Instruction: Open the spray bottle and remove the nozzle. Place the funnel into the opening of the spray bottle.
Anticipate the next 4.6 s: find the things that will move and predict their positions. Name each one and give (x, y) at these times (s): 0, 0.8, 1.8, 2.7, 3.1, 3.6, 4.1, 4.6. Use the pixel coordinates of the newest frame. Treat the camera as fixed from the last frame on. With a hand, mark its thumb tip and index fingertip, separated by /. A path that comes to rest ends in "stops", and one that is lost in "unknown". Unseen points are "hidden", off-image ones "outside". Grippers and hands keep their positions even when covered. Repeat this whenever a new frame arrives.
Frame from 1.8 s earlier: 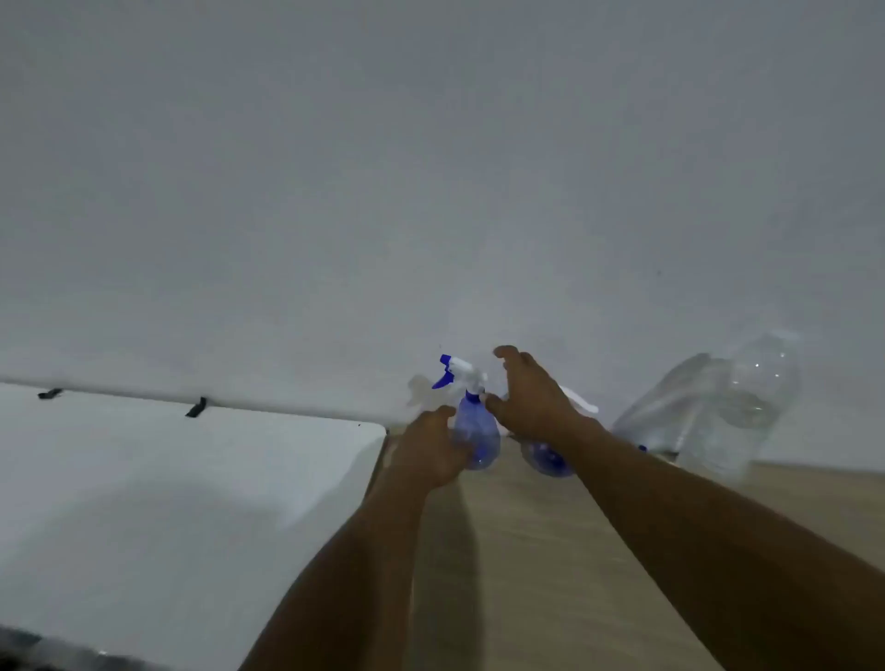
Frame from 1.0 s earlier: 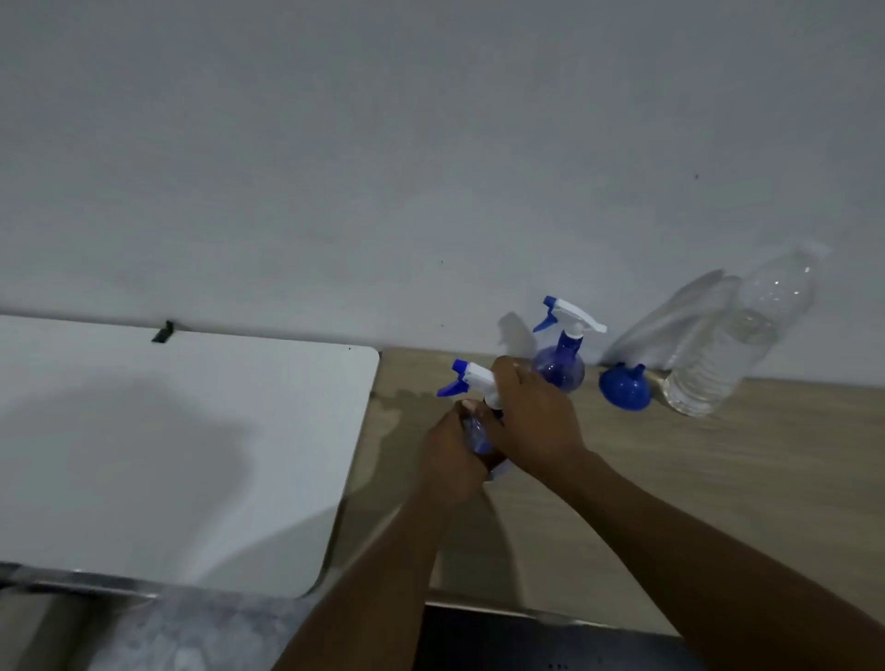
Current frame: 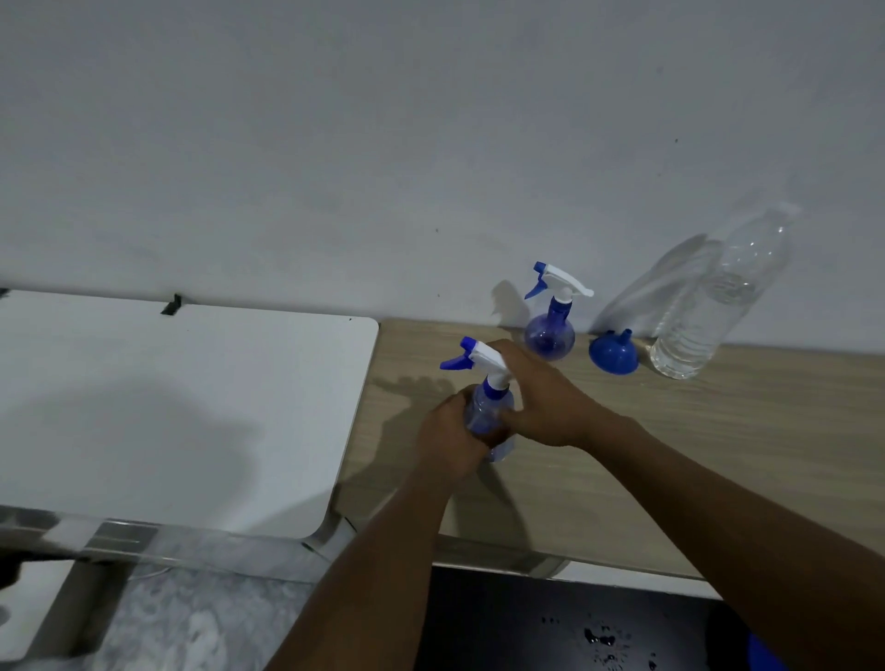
tapered translucent blue spray bottle: (489, 422) (491, 425) (501, 422) (519, 419) stops
white spray nozzle with dark blue trigger: (481, 357) (483, 359) (555, 312) (590, 433) stops
blue plastic funnel: (614, 353) (614, 353) (614, 353) (585, 380) (582, 362) (533, 332) (534, 372) (535, 373)
left hand: (504, 421)/(495, 403) (500, 427)/(494, 415) (517, 437)/(505, 422) (546, 435)/(521, 396) (548, 435)/(523, 398) (548, 437)/(523, 404) (542, 443)/(528, 422) (544, 443)/(479, 394)
right hand: (487, 410)/(478, 361) (490, 395)/(479, 376) (549, 296)/(551, 315) (589, 386)/(602, 362) (567, 368)/(601, 339) (514, 340)/(560, 307) (521, 407)/(553, 358) (569, 412)/(609, 354)

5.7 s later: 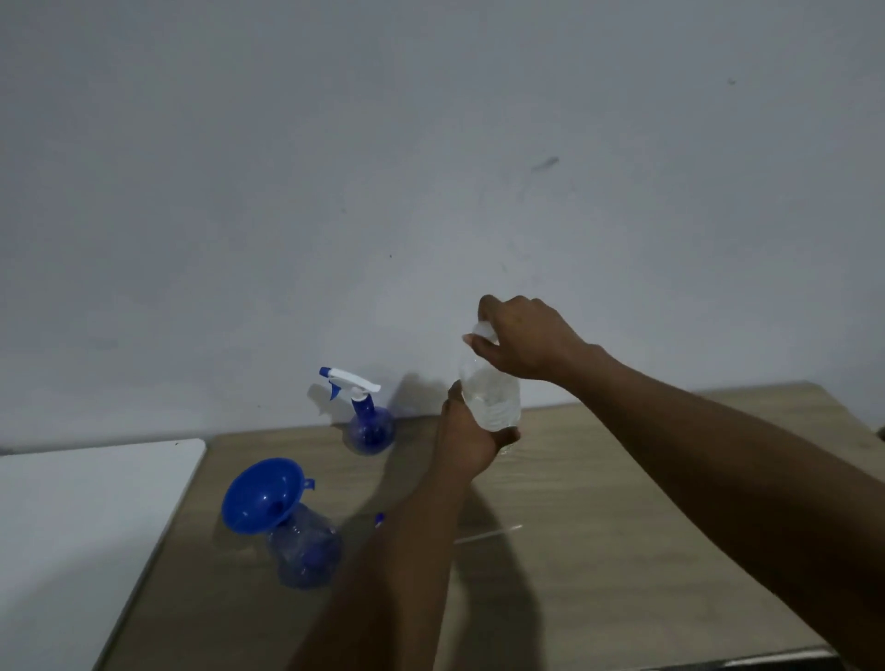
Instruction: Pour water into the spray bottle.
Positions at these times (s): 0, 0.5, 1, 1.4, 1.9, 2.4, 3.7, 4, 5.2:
large clear plastic water bottle: (489, 387) (475, 450) (476, 451) (478, 448) (478, 447) (477, 448) (375, 486) (385, 493) (383, 482)
white bottle cap: (484, 331) (463, 368) (472, 370) (478, 362) (532, 541) (503, 598) stops
left hand: (524, 431)/(479, 390) (501, 465)/(455, 428) (507, 474)/(459, 427) (509, 480)/(461, 432) (507, 480)/(457, 436) (492, 504)/(450, 445) (312, 545)/(291, 523) (311, 545)/(291, 517) (312, 546)/(285, 517)
right hand: (468, 335)/(489, 319) (438, 373)/(467, 357) (460, 388)/(456, 372) (460, 376)/(456, 360) (521, 555)/(524, 505) (510, 482)/(537, 451) (362, 508)/(364, 430) (377, 515)/(365, 438) (385, 501)/(363, 430)

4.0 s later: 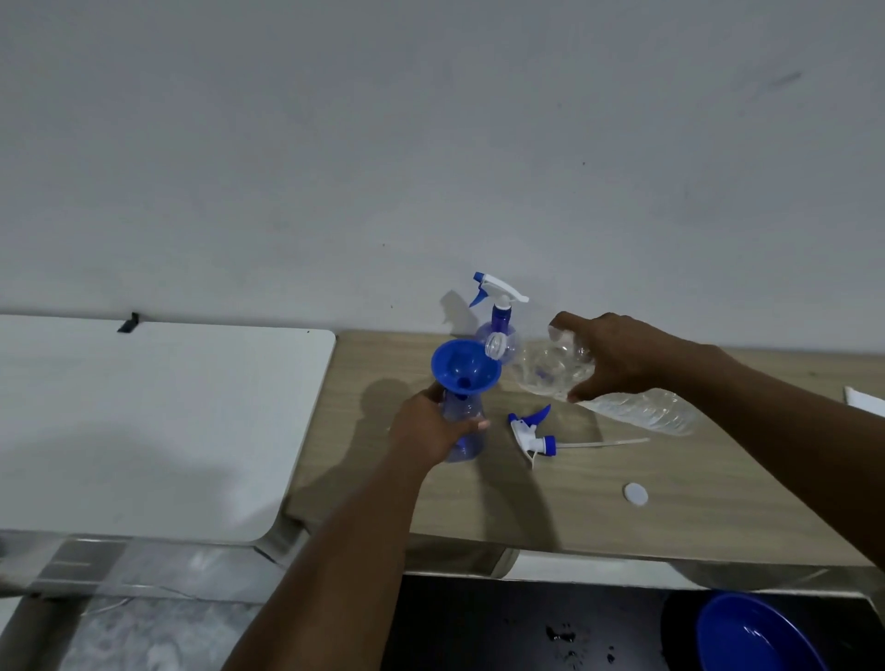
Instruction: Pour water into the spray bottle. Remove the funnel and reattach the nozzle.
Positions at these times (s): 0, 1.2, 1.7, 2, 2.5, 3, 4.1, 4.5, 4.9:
large clear plastic water bottle: (588, 379) (590, 368) (593, 370) (594, 366) (587, 363) (591, 350) (609, 348) stops
right hand: (567, 399)/(552, 333) (579, 388)/(554, 325) (579, 385)/(555, 321) (581, 383)/(555, 319) (564, 389)/(562, 322) (559, 360)/(609, 314) (436, 405)/(458, 319) (444, 400)/(460, 322) (439, 395)/(456, 315)

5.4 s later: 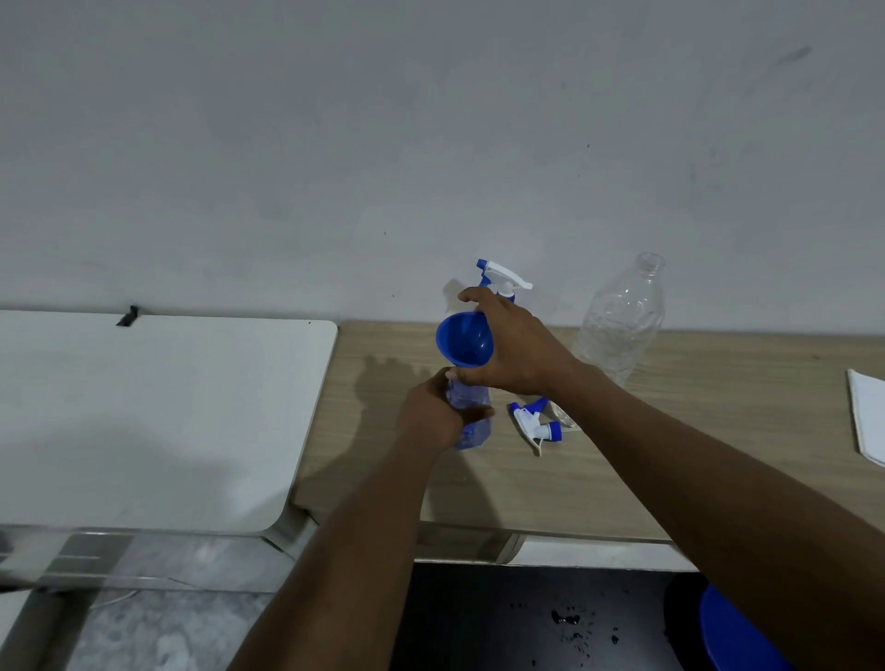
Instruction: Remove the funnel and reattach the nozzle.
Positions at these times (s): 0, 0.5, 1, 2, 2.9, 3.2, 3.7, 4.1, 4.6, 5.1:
white spray nozzle with dark blue trigger: (532, 425) (532, 425) (532, 425) (532, 425) (519, 421) (520, 419) (499, 250) (446, 253) (442, 342) (438, 344)
blue plastic funnel: (465, 339) (465, 341) (482, 338) (490, 349) (485, 391) stops
left hand: (492, 407)/(468, 385) (491, 409)/(469, 385) (493, 410)/(471, 385) (483, 411)/(456, 378) stops
right hand: (448, 376)/(461, 298) (449, 377)/(462, 301) (471, 368)/(474, 320) (474, 351)/(508, 348) (521, 440)/(521, 416) (529, 435)/(531, 415) (523, 246)/(515, 243) (471, 255)/(462, 250) (455, 372)/(442, 330) (453, 376)/(441, 347)

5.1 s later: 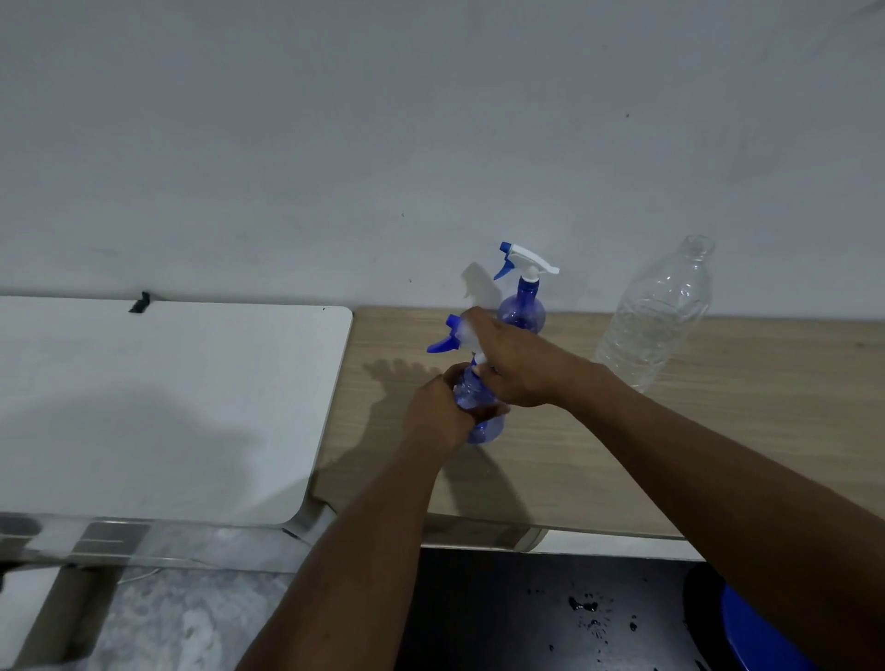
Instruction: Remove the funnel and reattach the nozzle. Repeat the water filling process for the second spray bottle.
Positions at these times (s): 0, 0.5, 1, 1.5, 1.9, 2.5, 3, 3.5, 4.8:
tapered translucent blue spray bottle: (478, 405) (479, 403) (479, 403) (479, 405) (481, 404) (484, 407) (485, 409) (485, 408) (613, 505)
white spray nozzle with dark blue trigger: (463, 335) (466, 334) (454, 337) (460, 332) (464, 337) (469, 337) (471, 339) (475, 338) (518, 415)
left hand: (506, 405)/(482, 376) (506, 406)/(482, 374) (505, 408)/(481, 380) (500, 407)/(483, 387) (507, 408)/(484, 379) (498, 405)/(485, 389) (496, 403)/(489, 392) (511, 418)/(489, 388) (375, 415)/(389, 404)
right hand: (478, 368)/(465, 337) (484, 359)/(461, 334) (471, 363)/(457, 335) (460, 371)/(468, 328) (466, 372)/(475, 331) (466, 374)/(481, 333) (463, 381)/(484, 338) (475, 376)/(486, 344) (502, 428)/(522, 442)

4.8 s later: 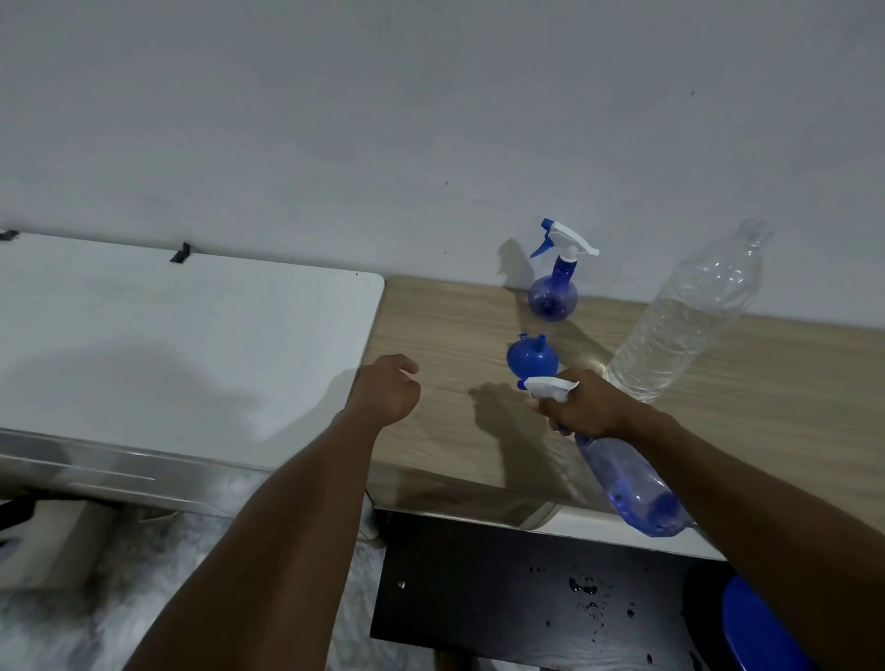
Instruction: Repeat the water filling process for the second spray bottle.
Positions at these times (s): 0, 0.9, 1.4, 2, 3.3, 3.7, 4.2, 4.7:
tapered translucent blue spray bottle: (633, 486) (474, 284) (483, 275) stops
white spray nozzle with dark blue trigger: (549, 389) (472, 219) (482, 210) stops
round translucent blue spray bottle: (553, 296) (553, 296) (553, 296) (546, 277) (509, 413) (513, 415) stops
white spray nozzle with light blue trigger: (566, 239) (566, 239) (561, 226) (554, 210) (509, 359) (509, 358) (509, 359) (599, 241)
left hand: (405, 378)/(419, 369) (430, 298)/(431, 286) (446, 306)/(440, 288) (518, 331)/(502, 289) (527, 434)/(506, 393) (533, 437)/(508, 394) stops
right hand: (530, 401)/(549, 416) (479, 231)/(486, 230) (486, 193)/(500, 193) (555, 241)/(573, 221) (507, 399)/(514, 350) (504, 395)/(513, 351) (515, 346)/(501, 362) (605, 199)/(584, 231)

